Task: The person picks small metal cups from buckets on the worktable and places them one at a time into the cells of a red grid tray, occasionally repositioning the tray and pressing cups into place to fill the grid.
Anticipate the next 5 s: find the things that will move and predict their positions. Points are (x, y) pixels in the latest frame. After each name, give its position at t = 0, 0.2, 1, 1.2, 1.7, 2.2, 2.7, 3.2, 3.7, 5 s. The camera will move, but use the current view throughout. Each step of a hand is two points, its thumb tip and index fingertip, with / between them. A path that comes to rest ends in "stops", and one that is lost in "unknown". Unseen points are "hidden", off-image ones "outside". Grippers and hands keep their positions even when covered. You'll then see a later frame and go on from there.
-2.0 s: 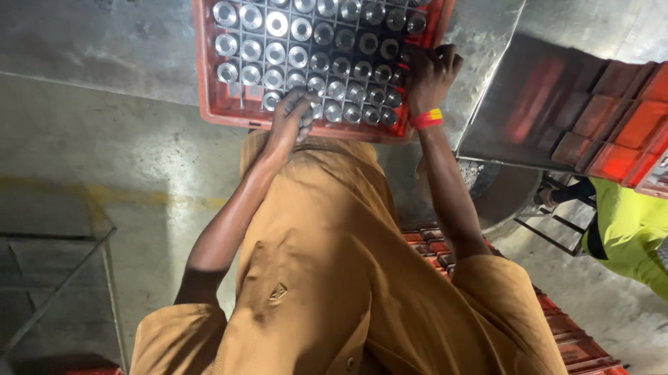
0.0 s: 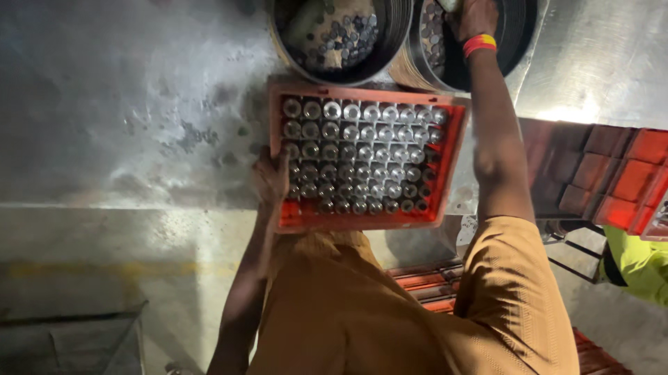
red grid tray of metal cups: (362, 158) (368, 163) (384, 193) stops
pale green cylindrical pressing tool: hidden hidden (439, 213) (415, 227) (424, 225) (429, 229) (438, 214) (449, 210) (458, 189) (464, 139)
left hand: (286, 148)/(276, 156) (288, 152)/(277, 152) (359, 202)/(355, 188) (413, 229)/(412, 211) (402, 215)/(409, 207) (345, 209)/(329, 195) (324, 198)/(296, 186) (323, 198)/(298, 186) (324, 200)/(300, 188) (325, 202)/(304, 190)

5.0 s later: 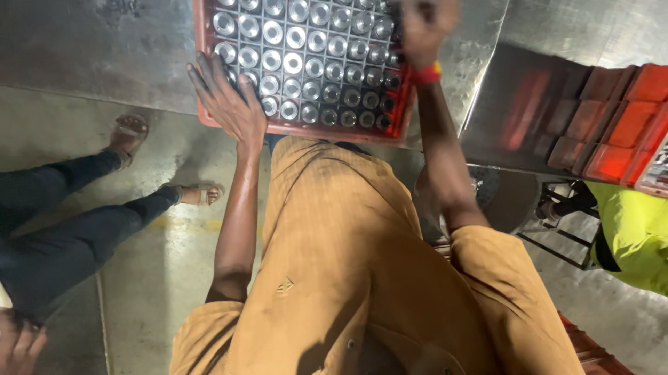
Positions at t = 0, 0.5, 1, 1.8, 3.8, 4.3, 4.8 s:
pale green cylindrical pressing tool: (420, 5) outside outside (362, 35) (349, 94) (315, 115) (292, 81)
left hand: (240, 74)/(215, 54) (245, 75)/(220, 55) (250, 77)/(226, 54) outside/(210, 12) unknown
right hand: outside outside outside (357, 42)/(380, 17) (347, 107)/(351, 83) (306, 120)/(309, 100) (288, 88)/(289, 72)

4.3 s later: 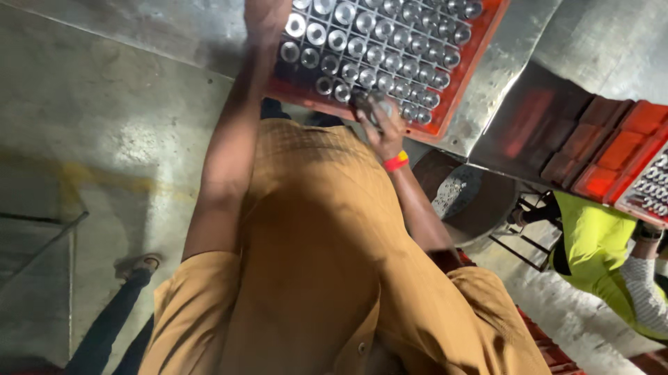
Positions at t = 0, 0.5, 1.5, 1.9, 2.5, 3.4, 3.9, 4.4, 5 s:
red grid tray of metal cups: hidden (380, 45) (372, 31) (371, 28) (371, 16) (371, 16) (370, 29) (345, 25) (349, 17)
pale green cylindrical pressing tool: (374, 107) (363, 72) (423, 13) outside outside outside outside (342, 18) (389, 68)
right hand: (362, 110)/(372, 92) (356, 77)/(363, 63) (418, 18)/outside outside outside outside outside (329, 25)/(355, 6) (383, 60)/(418, 46)

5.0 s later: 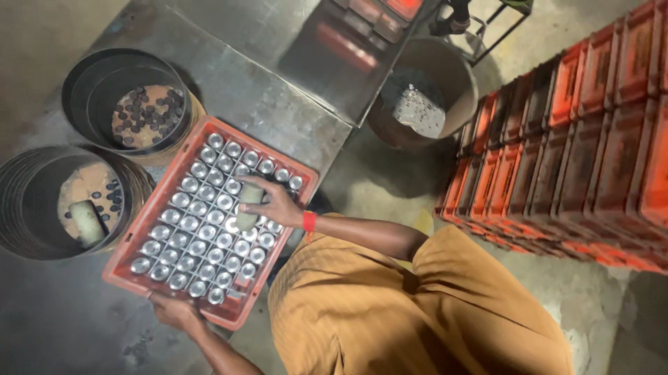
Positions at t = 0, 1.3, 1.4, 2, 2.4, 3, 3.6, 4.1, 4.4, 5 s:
red grid tray of metal cups: (212, 223) (223, 206) (220, 209) (213, 221) (214, 218) (214, 218) (216, 222) (227, 203) (231, 198) (231, 198)
pale green cylindrical pressing tool: (249, 204) (289, 161) (285, 163) (270, 192) (273, 187) (274, 184) (281, 175) (253, 190) (208, 206) (233, 217)
left hand: (145, 293)/(160, 287) (198, 299)/(196, 321) (201, 301)/(202, 316) (200, 301)/(188, 317) (201, 298)/(192, 313) (199, 294)/(191, 312) (214, 293)/(204, 299) (213, 280)/(202, 294) (210, 281)/(197, 294) (209, 282)/(193, 297)
right hand: (242, 209)/(238, 179) (288, 155)/(273, 143) (283, 157)/(270, 143) (269, 186)/(260, 169) (271, 181)/(261, 164) (274, 177)/(265, 159) (279, 167)/(272, 150) (254, 192)/(238, 160) (209, 218)/(185, 205) (233, 223)/(217, 213)

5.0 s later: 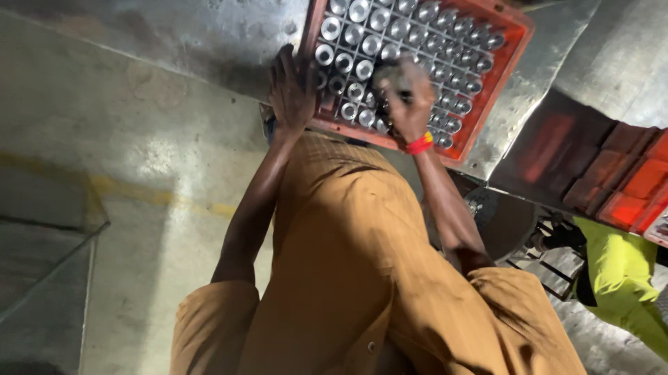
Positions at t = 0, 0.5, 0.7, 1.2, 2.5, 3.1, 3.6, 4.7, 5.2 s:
pale green cylindrical pressing tool: (395, 80) (391, 103) (378, 68) (396, 115) (360, 83) (376, 45) (382, 15) outside (395, 19)
left hand: (313, 65)/(290, 46) (301, 62)/(278, 43) (301, 61)/(277, 44) (304, 62)/(278, 42) (296, 66)/(262, 47) (301, 65)/(274, 45) (305, 67)/(278, 46) (303, 64)/(275, 43) (292, 67)/(266, 43)
right hand: (386, 81)/(399, 62) (376, 106)/(385, 95) (364, 76)/(376, 54) (378, 124)/(392, 114) (340, 89)/(349, 72) (356, 56)/(374, 31) (363, 22)/(376, 1) outside (386, 24)/(398, 5)

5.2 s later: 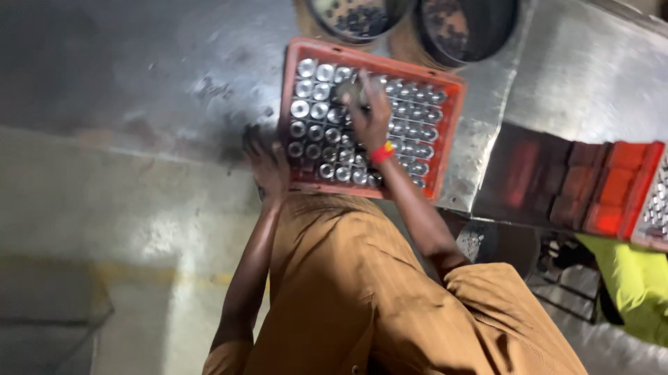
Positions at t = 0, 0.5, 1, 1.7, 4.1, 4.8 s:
red grid tray of metal cups: (369, 120) (369, 120) (369, 120) (369, 120) (365, 120) (349, 128)
pale green cylindrical pressing tool: (355, 94) (344, 154) (442, 15) (421, 35) stops
left hand: (276, 142)/(252, 127) (368, 144)/(356, 134) (451, 29)/outside (393, 47)/(383, 22) (290, 96)/(283, 109) (284, 100)/(275, 100)
right hand: (348, 98)/(354, 84) (430, 140)/(446, 126) (424, 155)/(445, 138) (430, 146)/(452, 136) (424, 122)/(424, 132) (431, 126)/(433, 132)

